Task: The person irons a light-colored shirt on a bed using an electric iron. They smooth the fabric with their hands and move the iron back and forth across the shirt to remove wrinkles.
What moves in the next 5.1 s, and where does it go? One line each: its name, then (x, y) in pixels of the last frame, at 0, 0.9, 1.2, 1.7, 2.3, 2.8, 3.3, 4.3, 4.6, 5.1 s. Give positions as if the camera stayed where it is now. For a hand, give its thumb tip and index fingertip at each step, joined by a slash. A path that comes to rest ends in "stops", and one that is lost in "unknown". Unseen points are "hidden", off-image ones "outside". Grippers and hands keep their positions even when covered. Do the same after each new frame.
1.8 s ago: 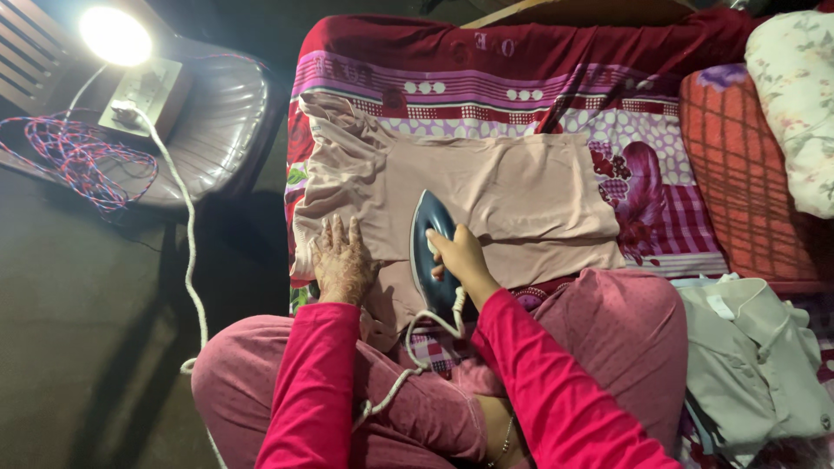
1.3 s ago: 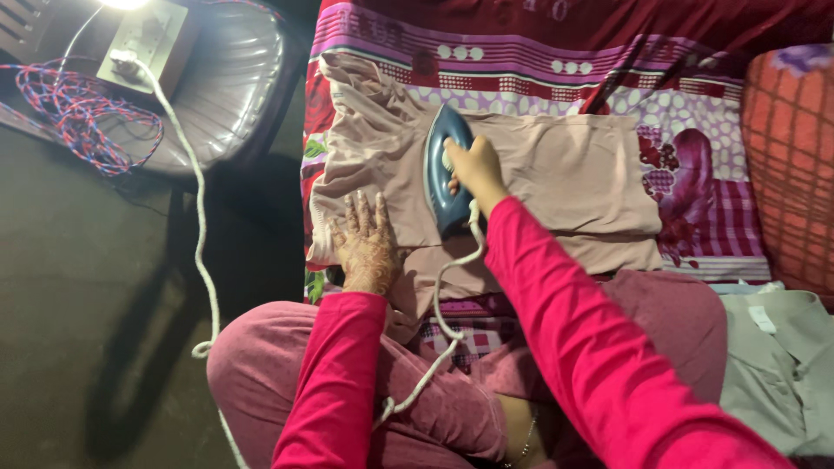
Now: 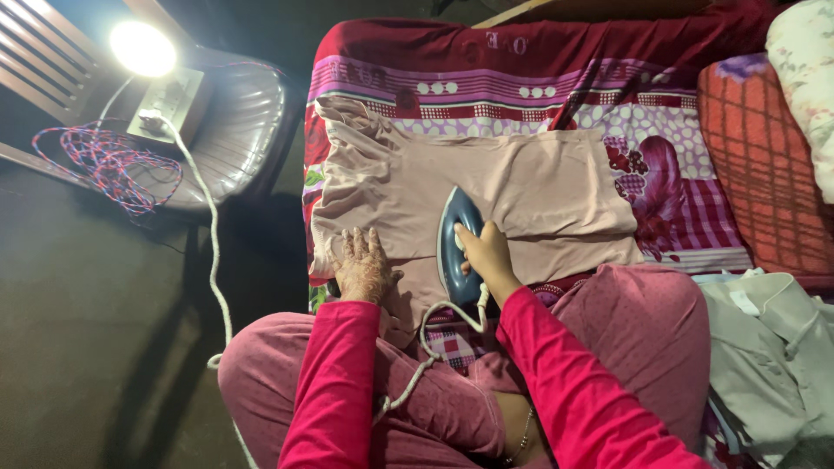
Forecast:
blue electric iron: (463, 248) (456, 210) (463, 233) (463, 233) (456, 190) (452, 200) (464, 255) (439, 196) (441, 226) (449, 242)
left hand: (401, 277)/(371, 229) (401, 270)/(371, 225) (447, 256)/(425, 223) (485, 251)/(459, 204) (463, 197)/(445, 150) (455, 201)/(440, 154) (470, 256)/(456, 217) (448, 196)/(428, 151) (449, 226)/(426, 179) (457, 243)/(440, 197)
right hand: (457, 224)/(472, 238) (449, 185)/(465, 197) (458, 217)/(477, 218) (548, 226)/(566, 211) (531, 242)/(546, 222) (534, 239)/(548, 225) (536, 244)/(550, 224) (529, 241)/(540, 228) stops

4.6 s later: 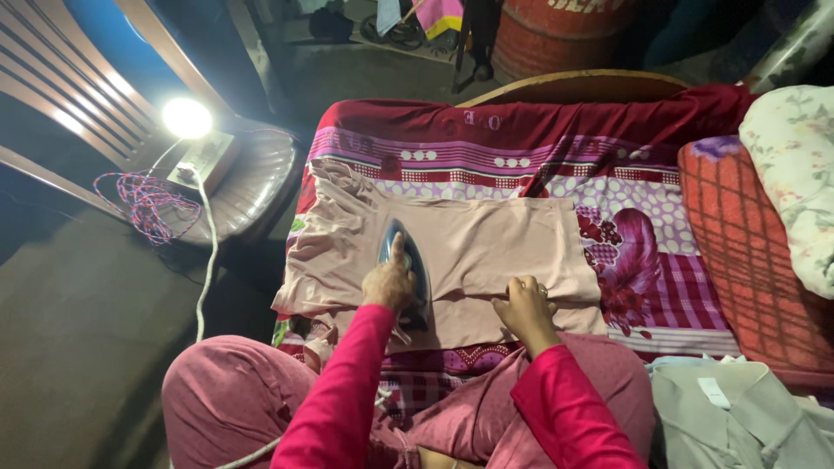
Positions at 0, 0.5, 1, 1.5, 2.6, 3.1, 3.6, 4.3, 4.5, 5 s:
blue electric iron: (404, 275) (409, 290) (403, 253) (401, 263) (403, 251) (401, 257) (403, 291) (396, 248) (396, 243) (395, 262)
left hand: (411, 276)/(394, 232) (416, 292)/(403, 248) (411, 248)/(396, 211) (408, 262)/(390, 219) (408, 246)/(393, 208) (406, 254)/(388, 212) (410, 295)/(394, 249) (401, 240)/(388, 208) (400, 232)/(388, 201) (398, 258)/(380, 219)

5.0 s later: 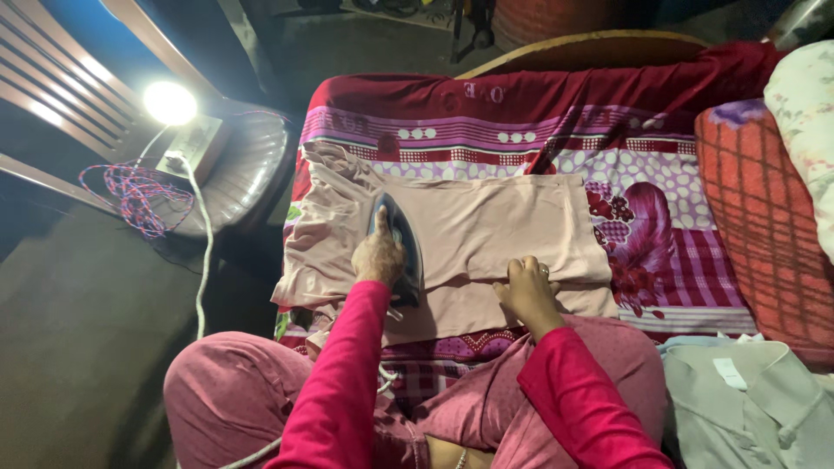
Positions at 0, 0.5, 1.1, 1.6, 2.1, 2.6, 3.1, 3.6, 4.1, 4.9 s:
blue electric iron: (395, 249) (404, 282) (402, 244) (401, 246) (405, 285) (406, 272) (399, 245) (402, 280) (397, 289) (337, 277)
left hand: (398, 244)/(377, 204) (411, 284)/(394, 240) (406, 237)/(388, 202) (404, 240)/(385, 202) (412, 287)/(395, 241) (408, 267)/(390, 230) (403, 237)/(385, 203) (412, 282)/(387, 235) (369, 305)/(347, 289) (321, 289)/(317, 279)
right hand: (495, 288)/(511, 272) (496, 292)/(512, 271) (490, 286)/(504, 271) (493, 286)/(507, 271) (497, 294)/(513, 272) (491, 290)/(505, 272) (489, 288)/(503, 273) (485, 285)/(497, 273) (392, 299)/(407, 277) (331, 266)/(348, 272)

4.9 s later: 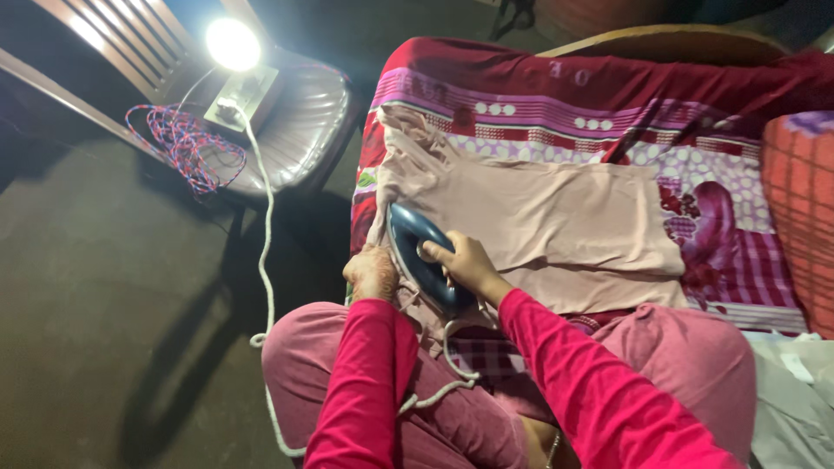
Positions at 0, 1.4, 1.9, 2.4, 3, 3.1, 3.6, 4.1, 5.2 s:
blue electric iron: (427, 258) (486, 283) (440, 222) (450, 226) (484, 277) (480, 269) (470, 208) (480, 219) (493, 225)
left hand: (384, 267)/(376, 256) (387, 271)/(381, 256) (396, 277)/(387, 266) (396, 266)/(388, 256) (412, 267)/(398, 240) (416, 266)/(403, 230) (424, 264)/(413, 216) (424, 271)/(410, 221) (427, 277)/(413, 227)
right hand: (426, 245)/(435, 253) (480, 265)/(493, 271) (438, 193)/(455, 210) (442, 200)/(461, 212) (478, 254)/(496, 264) (475, 243)/(491, 256) (468, 176)/(480, 191) (474, 189)/(490, 200) (495, 193)/(503, 210)

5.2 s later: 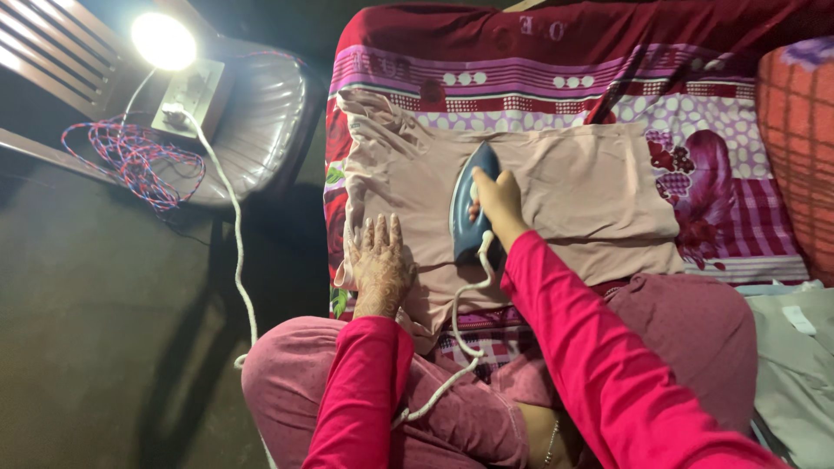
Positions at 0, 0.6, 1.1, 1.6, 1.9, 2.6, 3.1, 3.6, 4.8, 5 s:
blue electric iron: (477, 203) (490, 199) (502, 267) (486, 232) (488, 189) (506, 223) (527, 243) (518, 240) (498, 242) (496, 248)
left hand: (413, 266)/(392, 216) (412, 268)/(394, 220) (408, 274)/(384, 225) (411, 274)/(393, 226) (414, 276)/(396, 226) (408, 280)/(387, 232) (519, 271)/(484, 226) (540, 245)/(527, 201) (509, 251)/(501, 195) (505, 261)/(499, 205)
right hand: (476, 169)/(486, 185) (480, 170)/(500, 177) (494, 247)/(511, 251) (484, 199)/(495, 213) (487, 153)/(496, 170) (496, 193)/(512, 203) (562, 212)/(566, 227) (611, 220)/(624, 227) (602, 223)/(617, 228) (601, 225)/(617, 229)

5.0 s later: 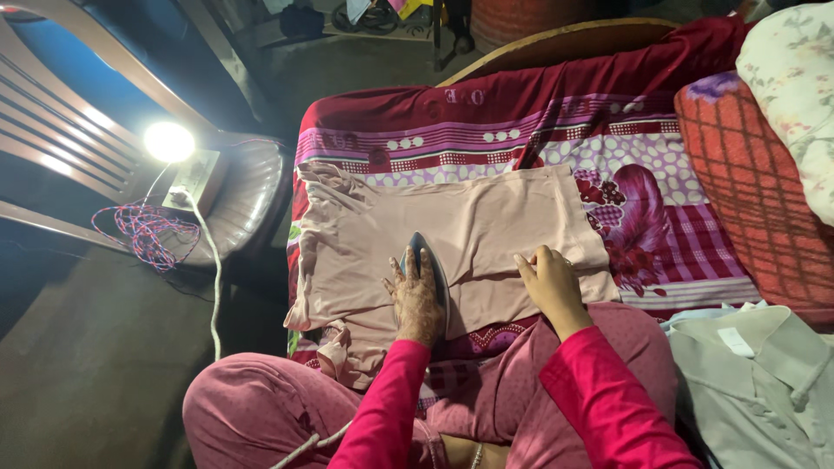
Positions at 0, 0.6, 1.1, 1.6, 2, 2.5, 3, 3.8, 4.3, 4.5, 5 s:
blue electric iron: (424, 287) (412, 247) (408, 236) (415, 286) (412, 280) (396, 246) (398, 262) (404, 272) (393, 237) (392, 239) (401, 281)
left hand: (434, 298)/(421, 249) (420, 250)/(409, 204) (418, 246)/(410, 196) (422, 296)/(413, 245) (417, 285)/(402, 240) (403, 242)/(384, 206) (403, 269)/(389, 224) (405, 274)/(399, 231) (395, 238)/(390, 198) (398, 247)/(388, 200) (407, 290)/(394, 240)

